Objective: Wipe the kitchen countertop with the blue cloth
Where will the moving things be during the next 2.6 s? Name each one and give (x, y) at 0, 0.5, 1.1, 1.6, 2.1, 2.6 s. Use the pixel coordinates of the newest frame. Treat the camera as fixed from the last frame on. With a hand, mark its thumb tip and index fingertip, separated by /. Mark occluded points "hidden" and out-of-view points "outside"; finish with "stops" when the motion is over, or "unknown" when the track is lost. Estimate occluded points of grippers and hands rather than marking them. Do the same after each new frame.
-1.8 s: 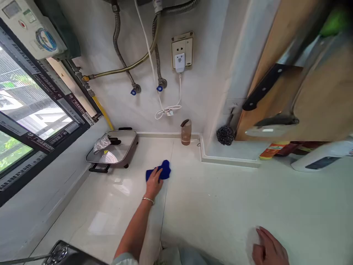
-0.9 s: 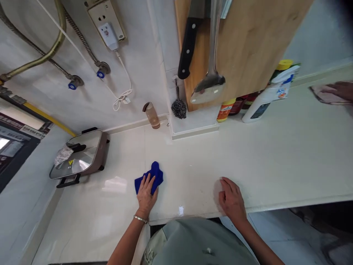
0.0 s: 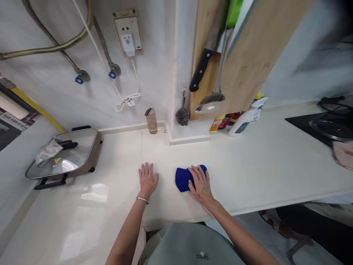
blue cloth: (190, 177) (220, 179) (217, 152) (182, 163) (190, 174) (213, 162)
right hand: (194, 182)/(190, 170) (219, 185)/(215, 175) (209, 150)/(213, 147) (175, 168)/(176, 159) (196, 181)/(191, 173) (224, 156)/(225, 151)

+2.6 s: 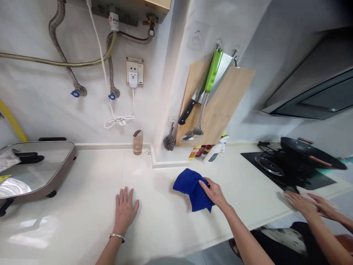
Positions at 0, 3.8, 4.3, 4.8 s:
blue cloth: (194, 188) (202, 182) (187, 212) (181, 214)
right hand: (202, 183)/(203, 178) (193, 178)/(196, 171) (175, 209)/(177, 195) (196, 213)/(193, 205)

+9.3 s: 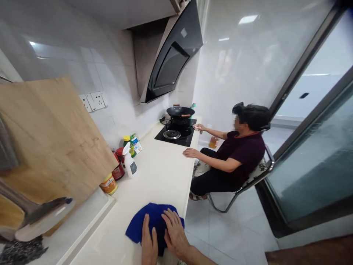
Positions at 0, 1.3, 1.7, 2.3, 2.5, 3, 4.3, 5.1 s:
blue cloth: (154, 225) (172, 174) (156, 161) (161, 166) (169, 176) (162, 245) (118, 246) outside
right hand: (168, 231)/(161, 214) (165, 179)/(162, 170) (149, 165)/(148, 159) (154, 170)/(152, 164) (163, 182)/(160, 174) outside/(149, 241) (135, 224)/(137, 222) (149, 228)/(145, 225)

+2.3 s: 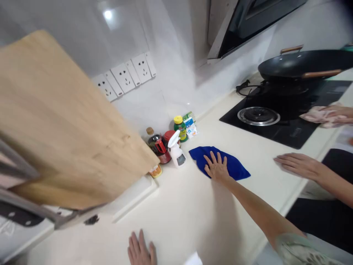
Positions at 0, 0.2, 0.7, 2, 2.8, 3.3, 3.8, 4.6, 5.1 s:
blue cloth: (219, 163) (230, 186) outside outside outside outside outside (145, 218) (153, 258)
left hand: (149, 245)/(140, 230) (150, 244)/(141, 232) (150, 250)/(146, 236) outside/(108, 264) outside outside/(169, 264) outside (153, 218)/(151, 205) (166, 264)/(158, 244)
right hand: (206, 165)/(205, 155) (217, 189)/(215, 176) outside/(183, 255) outside/(166, 258) (183, 251)/(180, 239) (183, 258)/(181, 240) outside/(199, 250) (205, 263)/(200, 244) outside/(202, 249)

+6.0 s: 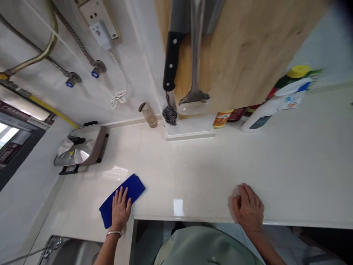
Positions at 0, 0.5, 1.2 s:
blue cloth: (122, 200) (166, 166) (208, 203)
left hand: (129, 199)/(127, 188) (176, 169)/(172, 159) (219, 218)/(219, 200)
right hand: (236, 198)/(240, 186) (238, 197)/(241, 184) (245, 203)/(240, 188)

